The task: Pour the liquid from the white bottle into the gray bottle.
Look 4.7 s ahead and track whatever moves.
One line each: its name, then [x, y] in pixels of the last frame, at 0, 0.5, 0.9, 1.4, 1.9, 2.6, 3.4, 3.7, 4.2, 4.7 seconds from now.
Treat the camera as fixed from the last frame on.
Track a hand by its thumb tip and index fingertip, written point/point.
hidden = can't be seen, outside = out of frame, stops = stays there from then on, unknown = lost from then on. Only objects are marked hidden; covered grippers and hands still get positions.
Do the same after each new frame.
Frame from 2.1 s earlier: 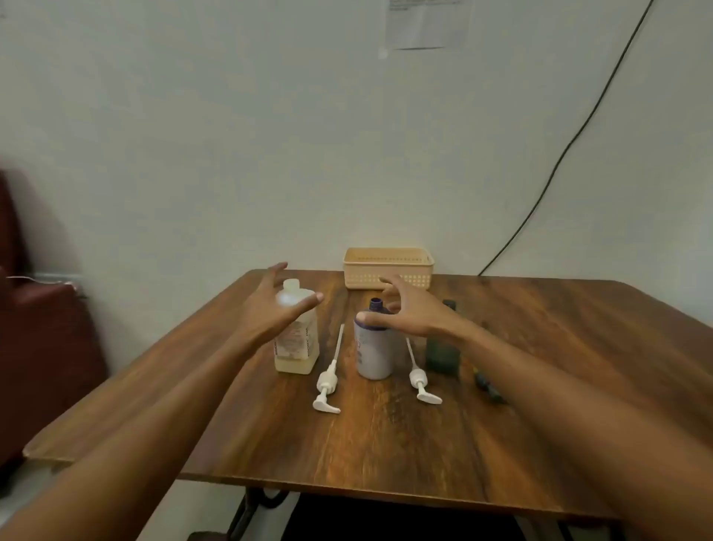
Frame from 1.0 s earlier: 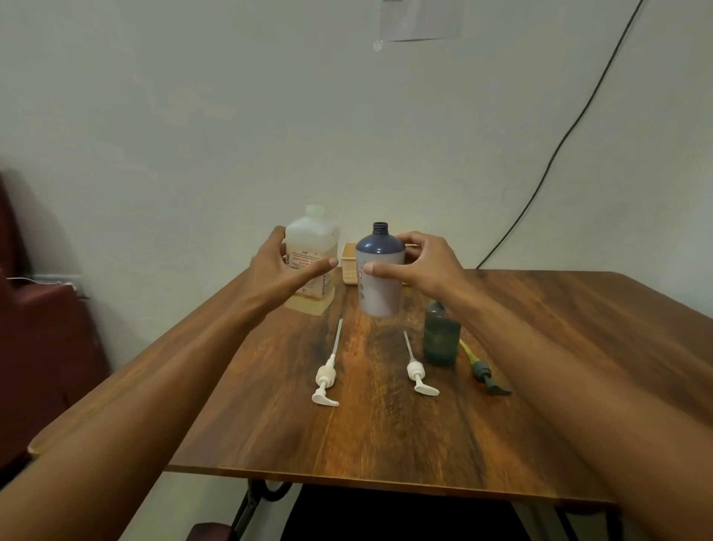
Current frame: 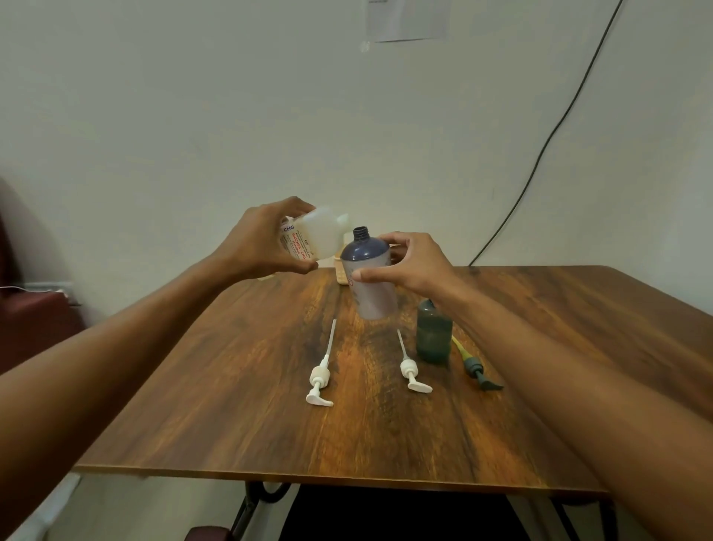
left hand: [315, 263]/[313, 211] [311, 264]/[312, 210] [309, 265]/[312, 209] [306, 263]/[313, 207] [305, 264]/[313, 207] [305, 263]/[317, 205] stops
right hand: [355, 270]/[373, 239] [354, 277]/[371, 243] [353, 280]/[371, 244] stops

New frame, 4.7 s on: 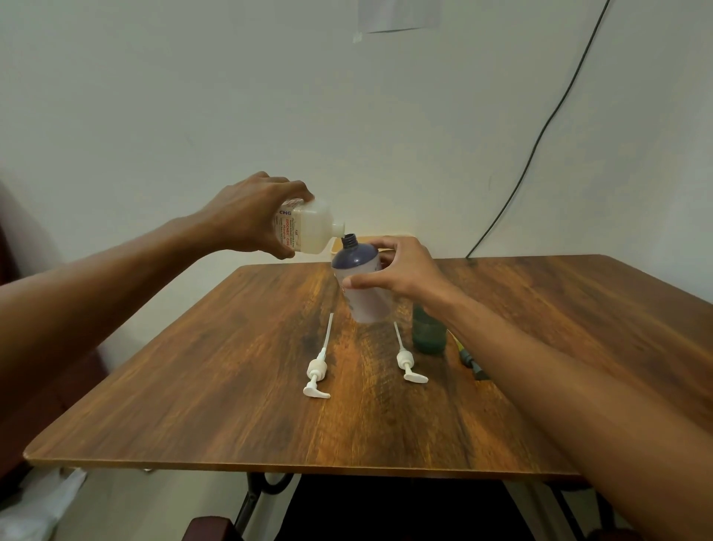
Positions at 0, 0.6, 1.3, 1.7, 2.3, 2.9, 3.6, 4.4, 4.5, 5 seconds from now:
white translucent bottle: [293, 224] [292, 225] [292, 221] [293, 221] [294, 221] [294, 224] [295, 257] [288, 297] [285, 306] [282, 320]
left hand: [297, 253]/[309, 196] [296, 254]/[309, 195] [296, 250]/[308, 192] [296, 250]/[308, 192] [296, 251]/[310, 191] [297, 253]/[310, 194] [312, 281]/[304, 225] [311, 297]/[281, 264] [307, 306]/[280, 272] [305, 319]/[274, 282]
right hand: [345, 276]/[363, 238] [345, 276]/[363, 240] [344, 274]/[364, 238] [345, 275]/[365, 239] [345, 275]/[365, 239] [346, 277]/[363, 240] [346, 281]/[365, 248] [349, 281]/[371, 251] stops

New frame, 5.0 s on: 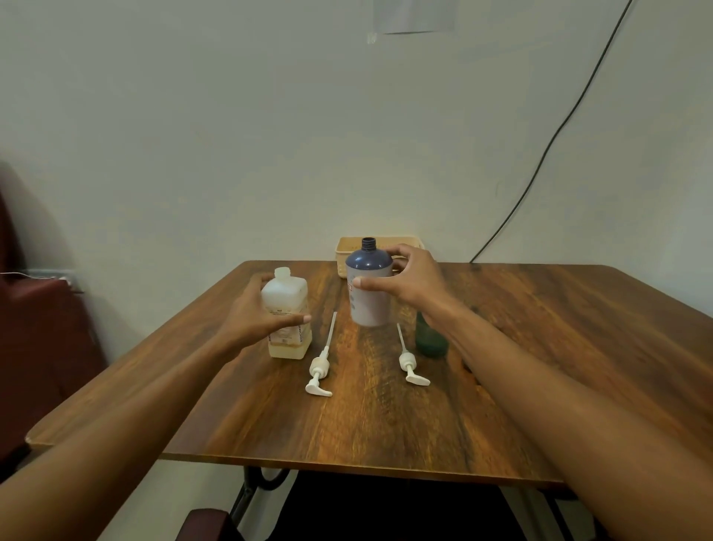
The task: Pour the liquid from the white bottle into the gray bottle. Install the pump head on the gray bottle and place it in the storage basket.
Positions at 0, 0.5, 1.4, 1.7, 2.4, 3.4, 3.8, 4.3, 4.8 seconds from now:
gray bottle with blue top: [370, 284] [371, 263] [362, 261] [363, 262] [360, 265] [373, 270] [374, 271] [380, 272] [386, 271]
white pump head: [408, 361] [408, 361] [408, 361] [407, 362] [436, 189] [379, 204] [378, 219] [386, 218] [394, 212]
left hand: [310, 316]/[279, 278] [359, 280]/[335, 224] [375, 271]/[346, 236] [377, 272]/[349, 237] [374, 274]/[346, 239] [384, 279]/[359, 242] [387, 279]/[361, 239] [393, 279]/[365, 240] [399, 279]/[369, 238]
right hand: [356, 278]/[380, 250] [356, 257]/[384, 230] [403, 287]/[392, 269] [421, 362]/[392, 352] [432, 208]/[429, 180] [377, 215]/[379, 196] [377, 229]/[376, 214] [366, 225]/[379, 225] [365, 211]/[396, 227]

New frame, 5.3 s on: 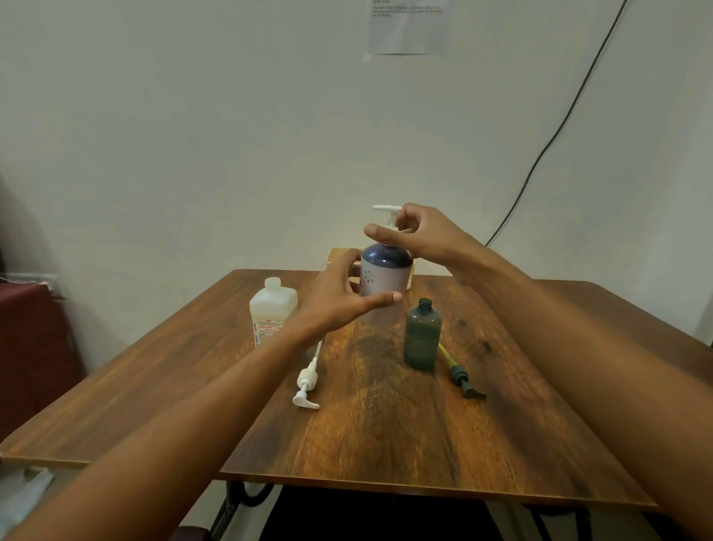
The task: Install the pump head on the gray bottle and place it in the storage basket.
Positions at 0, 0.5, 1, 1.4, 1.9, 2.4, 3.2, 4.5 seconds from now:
gray bottle with blue top: [383, 283] [389, 281] [390, 273] [381, 254] [369, 212] [358, 213] [344, 250] [344, 252]
white pump head: [391, 226] [398, 226] [397, 218] [386, 200] [372, 168] [357, 181] [342, 228] [345, 233]
left hand: [398, 290]/[369, 250] [404, 288]/[374, 250] [406, 279]/[376, 244] [397, 258]/[367, 226] [381, 217]/[360, 200] [365, 213]/[349, 199] [346, 245]/[338, 238] [345, 235]/[334, 217]
right hand: [369, 227]/[385, 232] [372, 224]/[395, 234] [386, 221]/[393, 224] [376, 202]/[387, 204] [365, 176]/[374, 175] [352, 189]/[362, 187] [339, 232]/[347, 229] [364, 219]/[367, 216]

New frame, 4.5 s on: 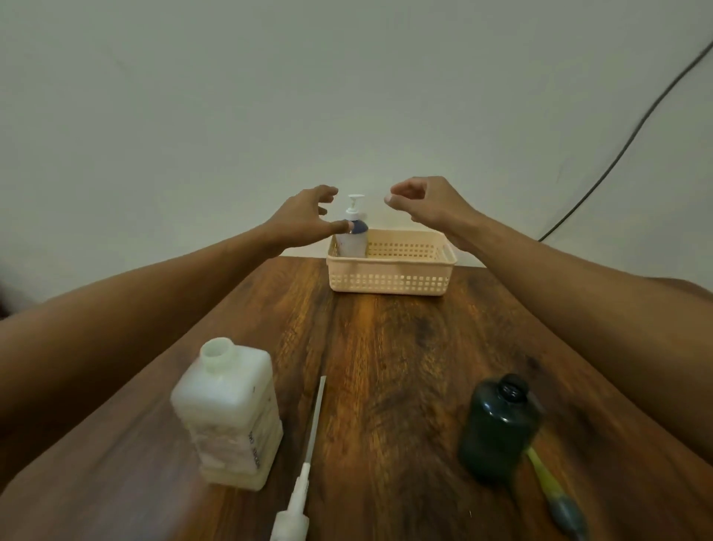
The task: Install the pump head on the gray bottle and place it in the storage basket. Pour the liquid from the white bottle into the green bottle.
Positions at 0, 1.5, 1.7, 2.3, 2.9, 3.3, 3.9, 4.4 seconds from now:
white translucent bottle: [231, 418] [231, 418] [231, 418] [241, 407] [346, 358] [357, 355] [362, 356] [358, 345]
dark green bottle: [499, 431] [499, 431] [499, 431] [498, 409] [481, 411] [480, 423] stops
left hand: [356, 222]/[337, 188] [226, 407]/[182, 283] [251, 455]/[194, 336] [267, 455]/[224, 355] [389, 427]/[354, 287] [402, 454]/[391, 286] [396, 461]/[398, 292] [385, 443]/[402, 278]
right hand: [387, 196]/[391, 189] [545, 412]/[530, 332] [505, 472]/[506, 379] [493, 441]/[508, 368] [484, 448]/[496, 353] [479, 461]/[494, 358] [476, 464]/[492, 361] [477, 461]/[498, 354]

